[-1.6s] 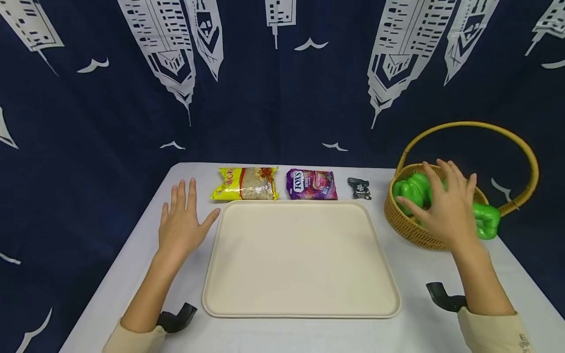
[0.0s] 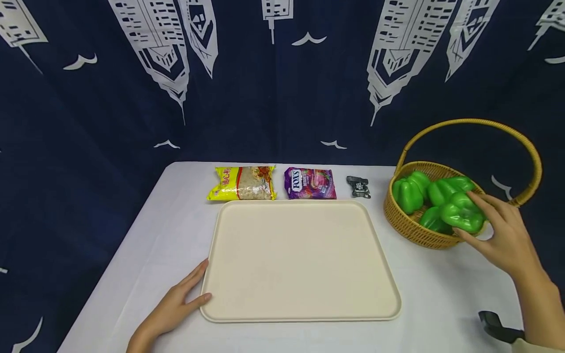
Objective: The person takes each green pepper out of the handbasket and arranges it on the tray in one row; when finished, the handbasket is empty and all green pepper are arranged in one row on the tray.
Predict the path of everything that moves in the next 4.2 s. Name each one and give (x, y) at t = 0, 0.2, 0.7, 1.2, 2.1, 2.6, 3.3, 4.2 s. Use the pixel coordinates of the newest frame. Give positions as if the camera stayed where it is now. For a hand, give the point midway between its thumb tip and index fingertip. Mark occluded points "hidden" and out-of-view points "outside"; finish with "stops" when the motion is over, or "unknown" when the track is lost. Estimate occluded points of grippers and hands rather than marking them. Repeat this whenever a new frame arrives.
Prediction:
green bell pepper: (463, 214) (434, 209) (326, 219) (282, 225) (220, 227) stops
right hand: (469, 213) (436, 206) (333, 217) (286, 221) (225, 222) (223, 219) (332, 187) (415, 190)

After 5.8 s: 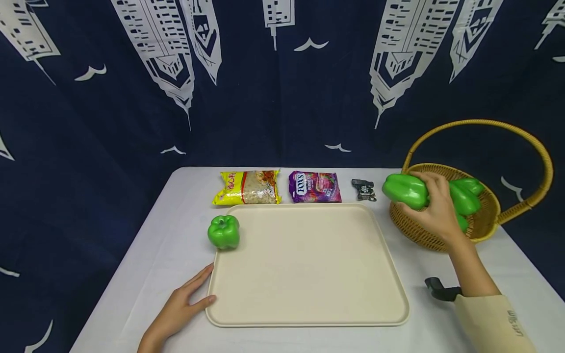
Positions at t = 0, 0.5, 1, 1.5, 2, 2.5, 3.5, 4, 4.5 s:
green bell pepper: (406, 191) (389, 190) (386, 193) (352, 199) (291, 217) (262, 226) (251, 228) stops
right hand: (414, 189) (399, 189) (389, 190) (352, 197) (293, 219) (265, 225) (260, 222) (364, 190) (466, 185)

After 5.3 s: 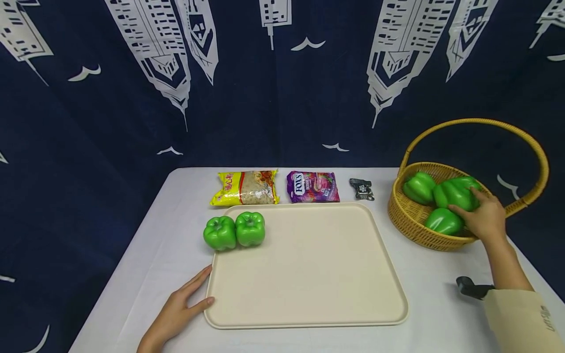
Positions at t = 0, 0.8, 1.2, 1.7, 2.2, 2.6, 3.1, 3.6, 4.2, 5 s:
green bell pepper: (455, 195) (423, 189) (392, 193) (351, 202) (297, 223) (281, 225) stops
right hand: (469, 194) (436, 192) (401, 191) (353, 199) (300, 220) (285, 222) (282, 223) (303, 217) (420, 197) (450, 215)

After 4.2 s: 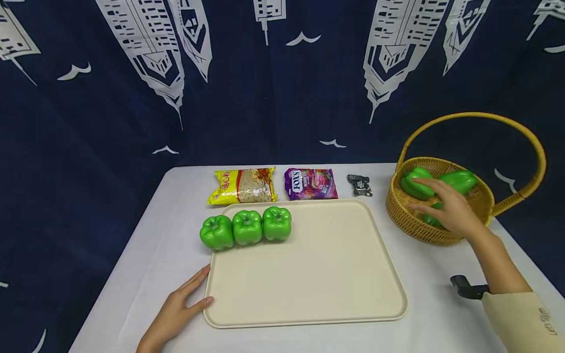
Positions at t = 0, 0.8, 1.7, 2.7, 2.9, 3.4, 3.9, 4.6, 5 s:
green bell pepper: (437, 216) (442, 216) (438, 210) (419, 191) (403, 192) (357, 200) (320, 222) (306, 224) (306, 223)
right hand: (418, 193) (448, 210) (447, 205) (424, 187) (408, 188) (359, 199) (321, 218) (308, 221) (307, 220)

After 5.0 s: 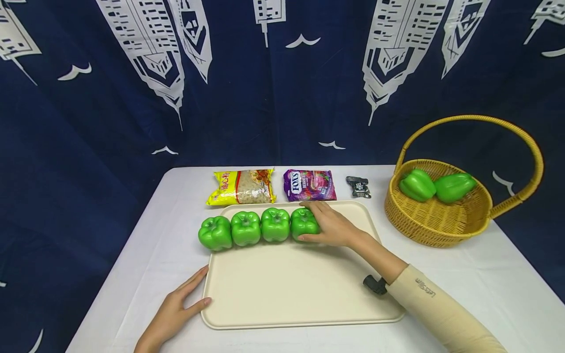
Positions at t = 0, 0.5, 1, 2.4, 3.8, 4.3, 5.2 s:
green bell pepper: (418, 184) (418, 184) (416, 184) (417, 190) (362, 207) (338, 223) (335, 224)
right hand: (306, 221) (347, 195) (415, 172) (419, 185) (372, 206) (344, 220) (372, 212)

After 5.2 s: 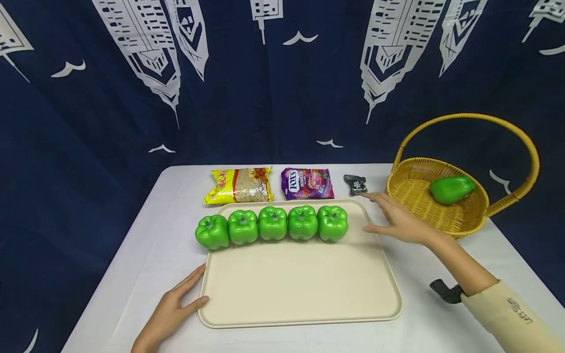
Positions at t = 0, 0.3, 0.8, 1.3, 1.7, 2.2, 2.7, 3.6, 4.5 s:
green bell pepper: (451, 189) (451, 189) (447, 191) (445, 191) (446, 191) (437, 189) (429, 194) (430, 191) (401, 194)
right hand: (369, 211) (416, 200) (446, 188) (445, 189) (448, 190) (440, 188) (437, 192) (434, 192) (404, 190)

